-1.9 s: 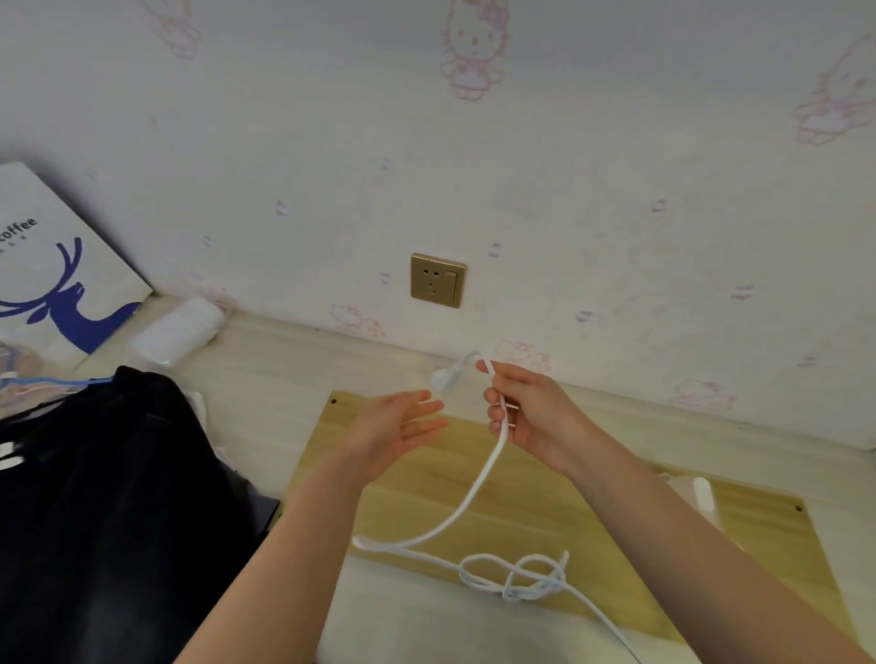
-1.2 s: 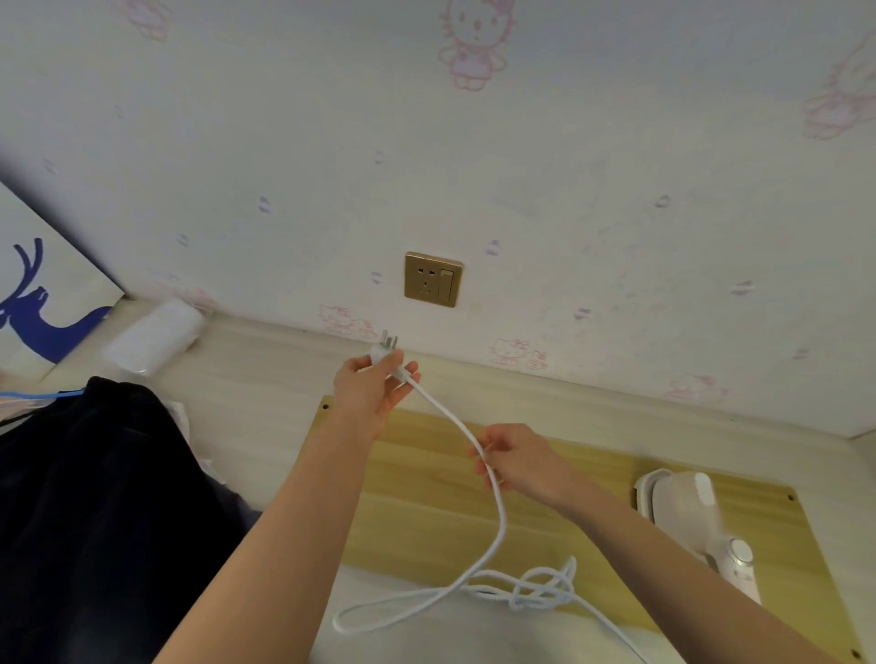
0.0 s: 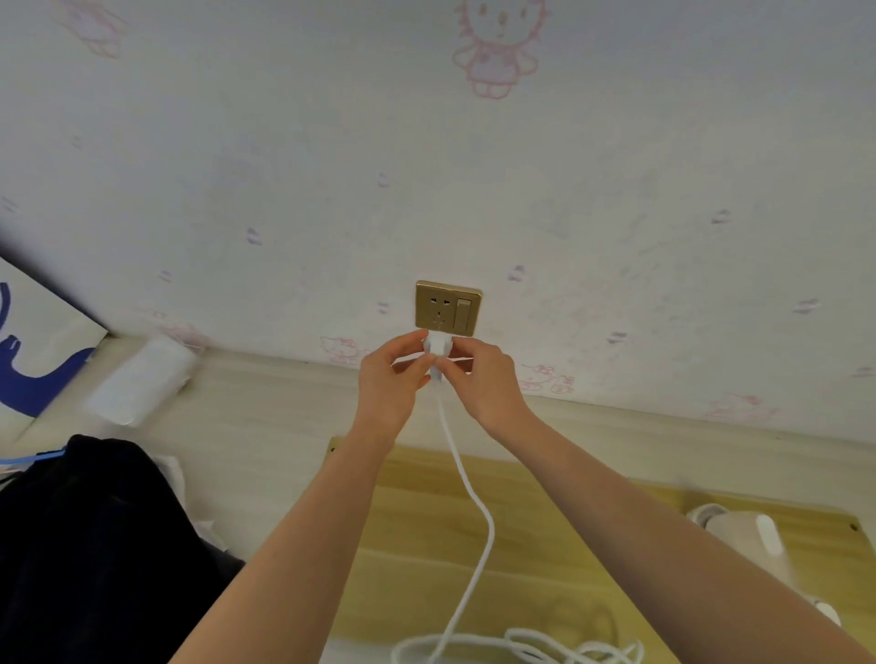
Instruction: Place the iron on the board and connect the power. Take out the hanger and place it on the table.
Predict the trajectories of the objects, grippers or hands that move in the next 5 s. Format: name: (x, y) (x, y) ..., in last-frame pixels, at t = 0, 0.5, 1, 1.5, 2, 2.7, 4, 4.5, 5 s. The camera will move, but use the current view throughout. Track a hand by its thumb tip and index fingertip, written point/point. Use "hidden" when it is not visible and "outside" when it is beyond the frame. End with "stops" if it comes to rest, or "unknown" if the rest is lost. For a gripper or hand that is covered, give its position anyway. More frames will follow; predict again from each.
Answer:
white power plug with cord: (438, 345) (437, 332) (439, 325) (438, 322) (437, 324) (437, 324) hidden hidden hidden
left hand: (432, 353)/(428, 329) (430, 340)/(432, 316) (430, 334)/(430, 315) (427, 332)/(428, 316) (425, 353)/(427, 336) (594, 581)/(595, 568) unknown
right hand: (438, 355)/(432, 351) (438, 342)/(437, 341) (442, 333)/(440, 330) (439, 329)/(443, 325) (474, 359)/(477, 350) (667, 652)/(665, 612) unknown

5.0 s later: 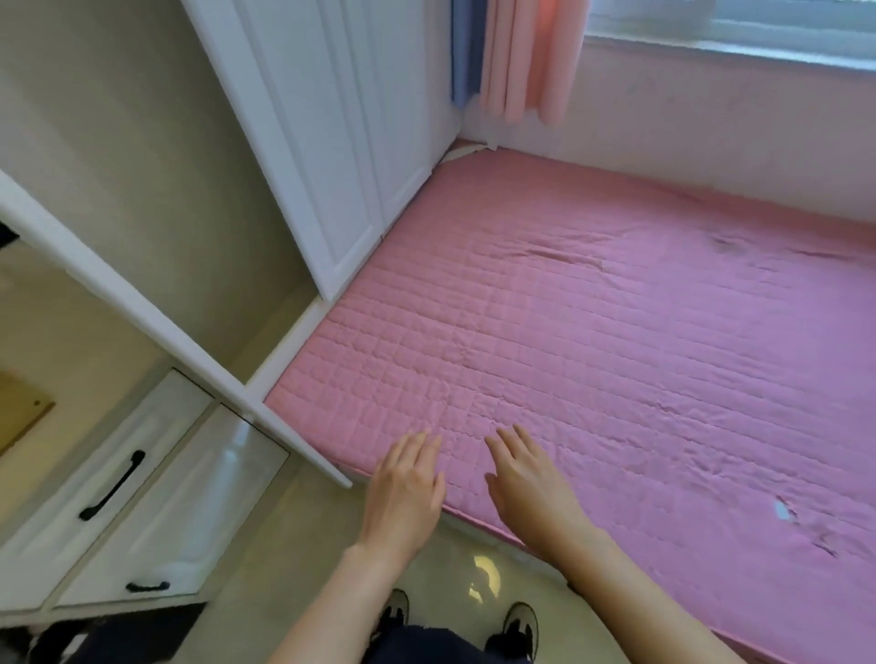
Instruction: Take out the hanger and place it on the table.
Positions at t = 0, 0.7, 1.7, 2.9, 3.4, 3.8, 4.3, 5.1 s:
left hand: (442, 472)/(436, 433) (338, 329)/(329, 313) (90, 125)/(61, 107) outside outside outside outside outside
right hand: (494, 485)/(493, 449) (400, 336)/(396, 319) (173, 109)/(159, 103) outside outside outside outside outside

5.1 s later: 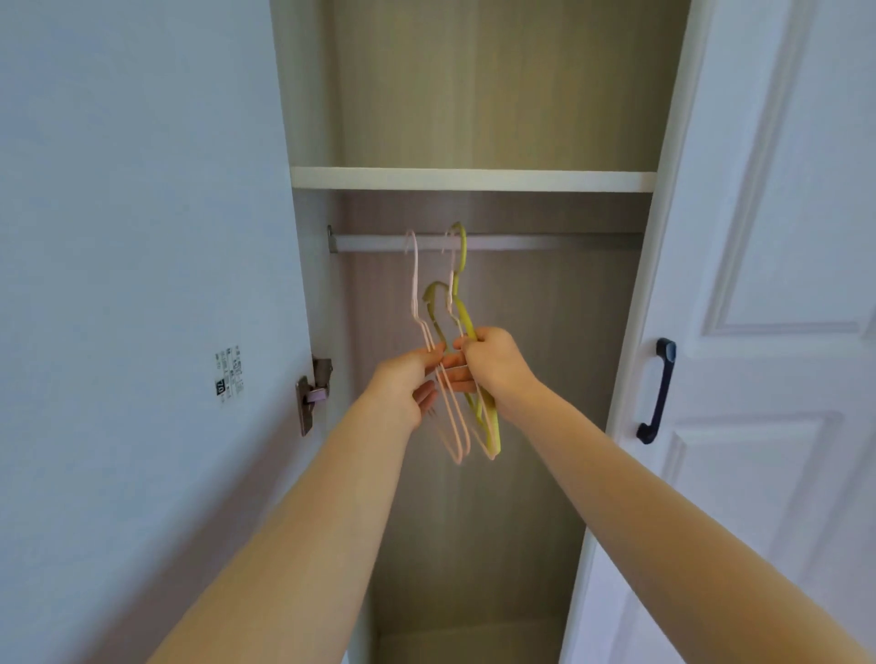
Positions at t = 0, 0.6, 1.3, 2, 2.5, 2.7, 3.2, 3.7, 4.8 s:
bunch of pink and yellow-green hangers: (452, 363) (524, 595) outside outside hidden hidden hidden hidden hidden
white wardrobe door with black handle: (157, 342) (157, 342) (157, 342) (157, 342) (157, 342) (157, 342) (157, 342) (157, 342) (283, 556)
left hand: (442, 354)/(445, 352) (531, 579)/(533, 584) outside outside outside outside unknown
right hand: (466, 346)/(452, 348) (530, 565)/(522, 586) outside outside outside unknown

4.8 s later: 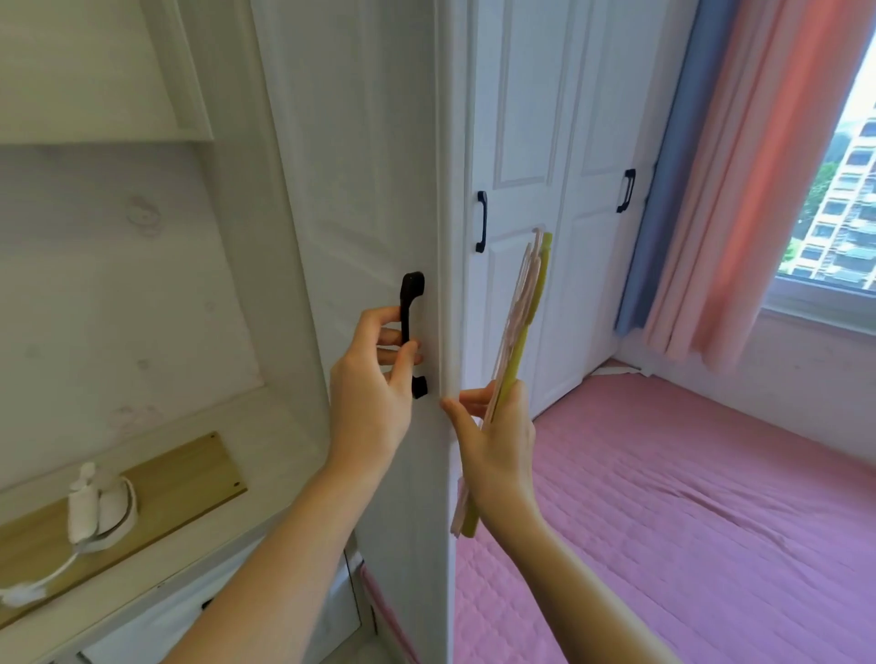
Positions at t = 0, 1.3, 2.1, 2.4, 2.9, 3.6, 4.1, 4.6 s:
bunch of pink and yellow-green hangers: (506, 370) (545, 271) (513, 250) (496, 246) (490, 245) (506, 261) (490, 317) (372, 427)
white wardrobe door with black handle: (376, 301) (407, 238) (372, 228) (368, 228) (365, 227) (387, 242) stops
left hand: (413, 337)/(408, 313) (489, 253)/(497, 233) (442, 251)/(458, 222) (440, 254)/(452, 221) (432, 251)/(446, 220) (441, 264)/(448, 251) (430, 338)/(428, 323) (334, 429)/(346, 438)
right hand: (448, 396)/(475, 394) (510, 275)/(523, 276) (479, 256)/(487, 250) (464, 256)/(469, 253) (445, 270)/(459, 263) (488, 268)/(489, 278) (483, 308)/(487, 324) (380, 404)/(385, 429)

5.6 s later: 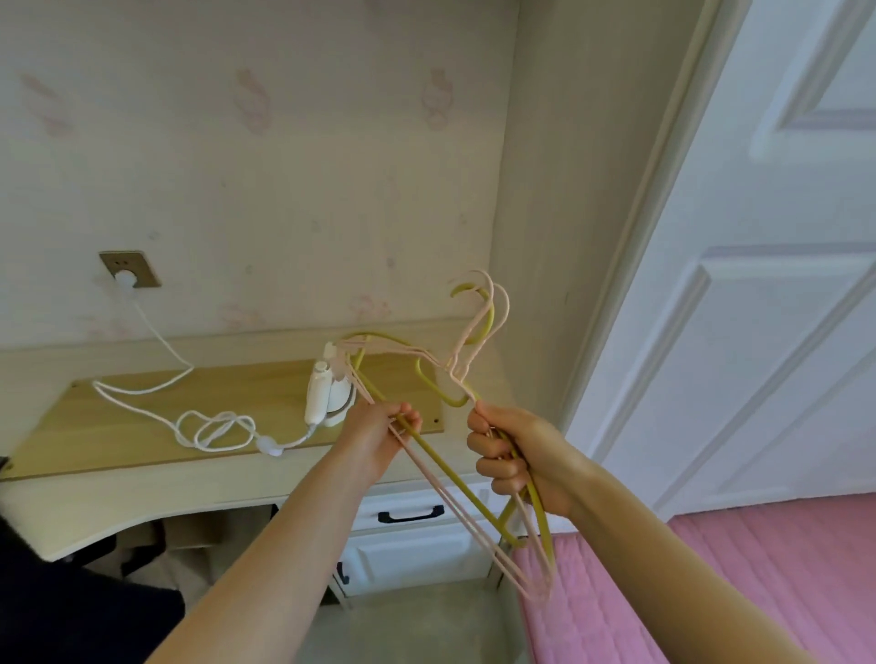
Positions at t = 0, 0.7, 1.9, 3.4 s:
bunch of pink and yellow-green hangers: (452, 431) (471, 352) (455, 340) (463, 369)
left hand: (400, 414)/(399, 401) (468, 265)/(467, 282) (424, 323)/(424, 319) (408, 381)/(403, 372)
right hand: (474, 405)/(491, 432) (463, 344)/(477, 362) (455, 367)/(461, 381) (464, 412)/(464, 401)

